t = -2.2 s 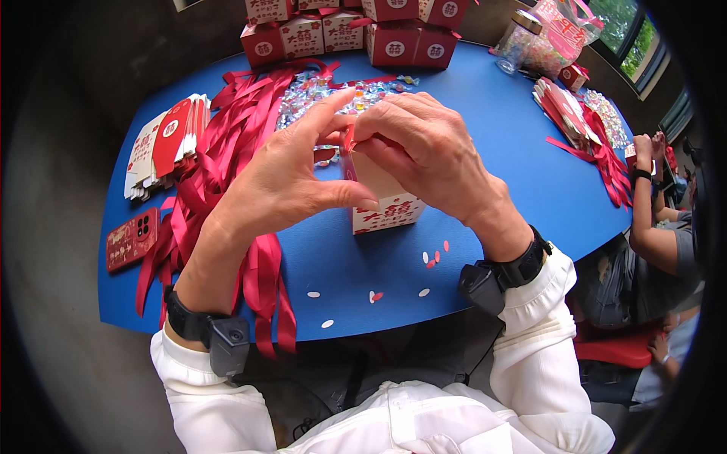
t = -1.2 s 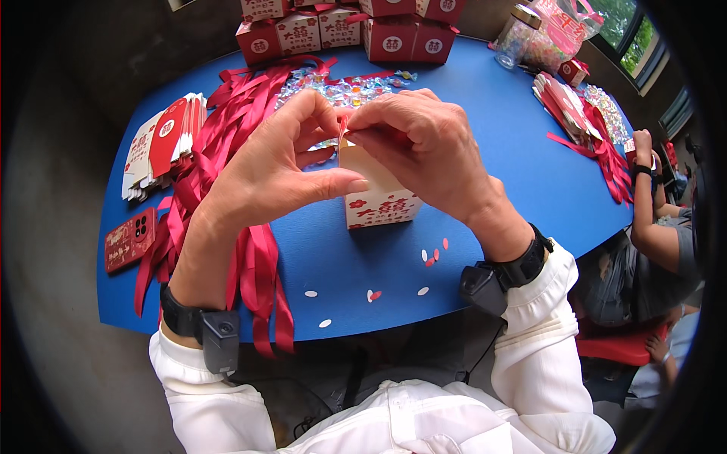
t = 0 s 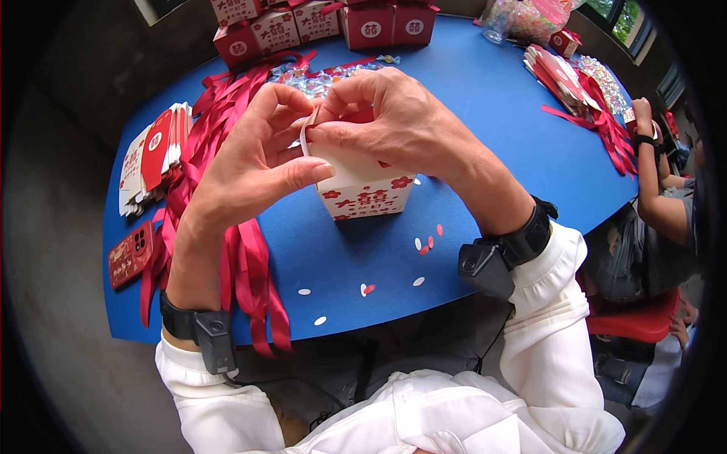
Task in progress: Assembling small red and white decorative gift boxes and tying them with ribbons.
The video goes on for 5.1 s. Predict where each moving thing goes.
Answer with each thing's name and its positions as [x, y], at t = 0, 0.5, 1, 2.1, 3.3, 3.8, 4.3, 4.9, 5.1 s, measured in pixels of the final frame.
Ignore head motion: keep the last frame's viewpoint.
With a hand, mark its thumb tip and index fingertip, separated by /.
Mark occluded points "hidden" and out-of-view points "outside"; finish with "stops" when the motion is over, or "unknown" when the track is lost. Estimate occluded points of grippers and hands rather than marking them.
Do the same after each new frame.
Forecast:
red satin ribbon: [352, 113] [348, 112] [329, 126] [340, 120] [344, 110] [314, 107] [371, 132] [380, 121] [382, 117]
left hand: [329, 168]/[310, 107] [332, 173]/[309, 106] [336, 183]/[319, 112] [317, 148]/[311, 106] [303, 112]/[305, 98] [312, 120]/[307, 91] [341, 181]/[329, 102] [352, 183]/[325, 110] [354, 179]/[325, 112]
right hand: [317, 132]/[317, 127] [308, 124]/[316, 104] [318, 130]/[303, 109] [324, 111]/[325, 98] [329, 123]/[308, 83] [335, 119]/[327, 97] [347, 142]/[349, 127] [344, 126]/[340, 117] [343, 127]/[338, 117]

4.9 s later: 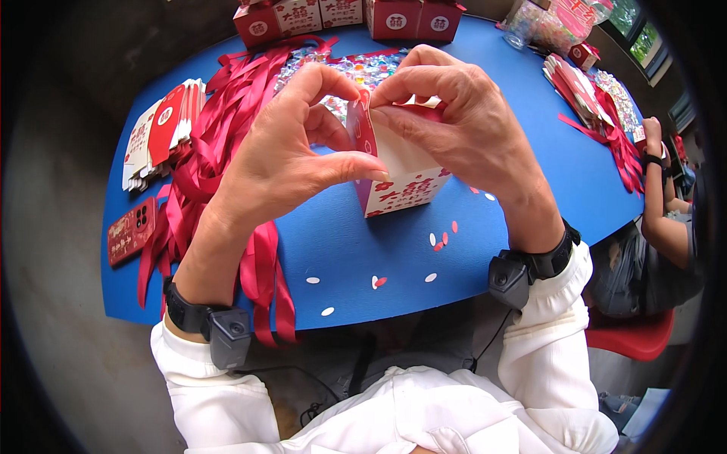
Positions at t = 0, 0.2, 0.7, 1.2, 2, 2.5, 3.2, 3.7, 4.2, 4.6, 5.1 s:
red and white gift box: [398, 161] [394, 161] [393, 163] [392, 163] [386, 164] [370, 160] [369, 161] [378, 154] [374, 144] [374, 145] [385, 147]
red satin ribbon: [415, 110] [417, 107] [421, 106] [425, 105] [409, 112] [398, 113] [392, 116] [349, 103] [325, 101] [322, 105] [348, 99]
left hand: [380, 171]/[357, 93] [383, 166]/[357, 95] [370, 139]/[357, 99] [363, 130]/[356, 112] [357, 132]/[360, 118] [343, 118]/[343, 108] [332, 112]/[339, 101] [253, 55]/[279, 43] [169, 41]/[199, 27] [326, 124]/[301, 117] [357, 115]/[342, 108]
right hand: [378, 111]/[373, 102] [376, 112]/[371, 101] [385, 116]/[375, 112] [375, 115]/[375, 110] [376, 123]/[373, 112] [360, 114]/[365, 107] [359, 116]/[361, 104] [375, 124]/[362, 86] [385, 132]/[372, 70] [382, 110]/[380, 71] [386, 121]/[382, 90]

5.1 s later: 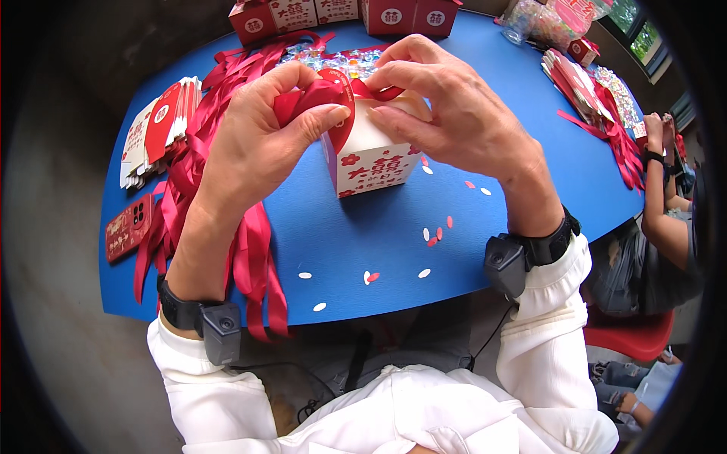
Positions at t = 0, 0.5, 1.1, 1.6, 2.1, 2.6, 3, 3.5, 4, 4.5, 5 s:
red and white gift box: [371, 138] [375, 138] [373, 138] [368, 141] [369, 145] [375, 165] [367, 169] [373, 161] [369, 162] stops
red satin ribbon: [335, 92] [337, 92] [344, 102] [352, 112] [332, 102] [352, 97] [347, 87] [373, 99] [382, 98] [387, 109] [377, 94]
left hand: [343, 107]/[329, 101] [334, 113]/[327, 92] [335, 115]/[332, 95] [345, 117]/[342, 105] [284, 73]/[320, 88] [313, 82]/[345, 103] [331, 97]/[341, 89] [358, 129]/[350, 85] [357, 126]/[355, 101] [364, 119]/[359, 105] [353, 110]/[347, 104]
right hand: [375, 113]/[370, 82] [359, 131]/[362, 84] [363, 125]/[358, 67] [384, 115]/[371, 96] [371, 94]/[353, 80] [361, 123]/[340, 87] [342, 117]/[341, 102] [359, 85]/[352, 87] [366, 69]/[351, 93] [386, 44]/[349, 86] [402, 26]/[357, 71]

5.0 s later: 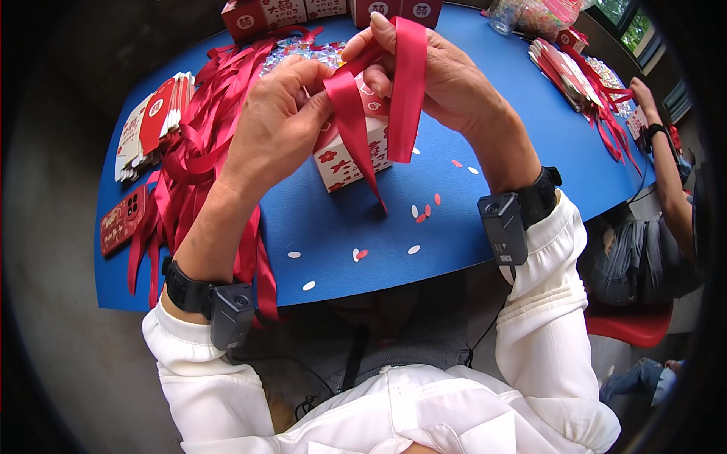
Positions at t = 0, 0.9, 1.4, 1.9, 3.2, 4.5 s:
red satin ribbon: [361, 70] [352, 73] [343, 93] [360, 82] [347, 62] [348, 76]
left hand: [340, 88]/[334, 84] [325, 77]/[337, 72] [313, 50]/[325, 62] [324, 49]/[334, 56] [320, 65]/[334, 64] [336, 67]/[334, 57]
right hand: [382, 6]/[342, 49] [361, 100]/[340, 78] [338, 66]/[339, 78] [347, 62]/[318, 57] [384, 45]/[362, 75] [356, 75]/[350, 74]

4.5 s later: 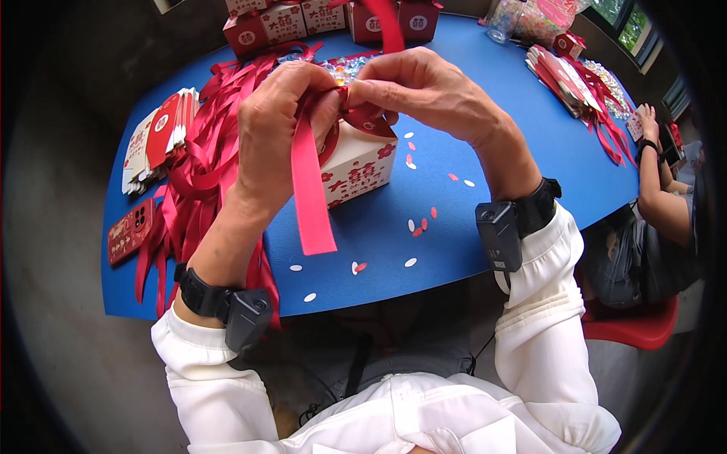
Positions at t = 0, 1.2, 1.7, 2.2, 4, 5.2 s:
red satin ribbon: [341, 100] [341, 98] [336, 99] [332, 101] [344, 117] [343, 112]
left hand: [329, 92]/[327, 82] [335, 97]/[331, 86] [331, 96]/[323, 88] [321, 103]/[313, 103] [337, 121]/[317, 135] [332, 126]/[320, 123]
right hand: [349, 99]/[343, 97] [352, 77]/[342, 71] [408, 45]/[384, 17] [340, 102]/[331, 94] [361, 109]/[337, 106] [346, 69]/[339, 60]

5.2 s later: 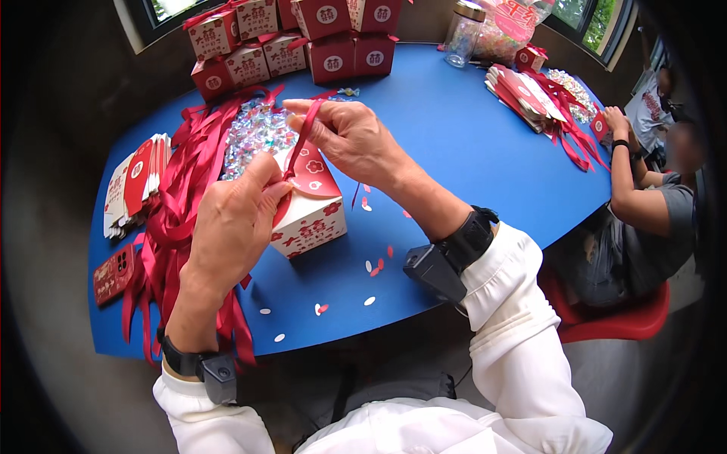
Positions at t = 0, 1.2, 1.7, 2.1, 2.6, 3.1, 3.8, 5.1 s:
red and white gift box: [304, 207] [302, 209] [301, 214] [302, 213] [304, 215] [299, 216] stops
left hand: [281, 183]/[271, 181] [252, 174]/[278, 152] [259, 178]/[279, 151] [273, 185]/[292, 153] [276, 182]/[301, 151] [269, 186]/[291, 153] [266, 173]/[284, 151] [272, 178]/[280, 153]
right hand: [293, 125]/[289, 114] [283, 180]/[307, 176] [284, 186]/[305, 172] [281, 188]/[303, 172] [280, 184]/[314, 173] [290, 178]/[306, 173] [271, 179]/[305, 167] [289, 174]/[294, 163]

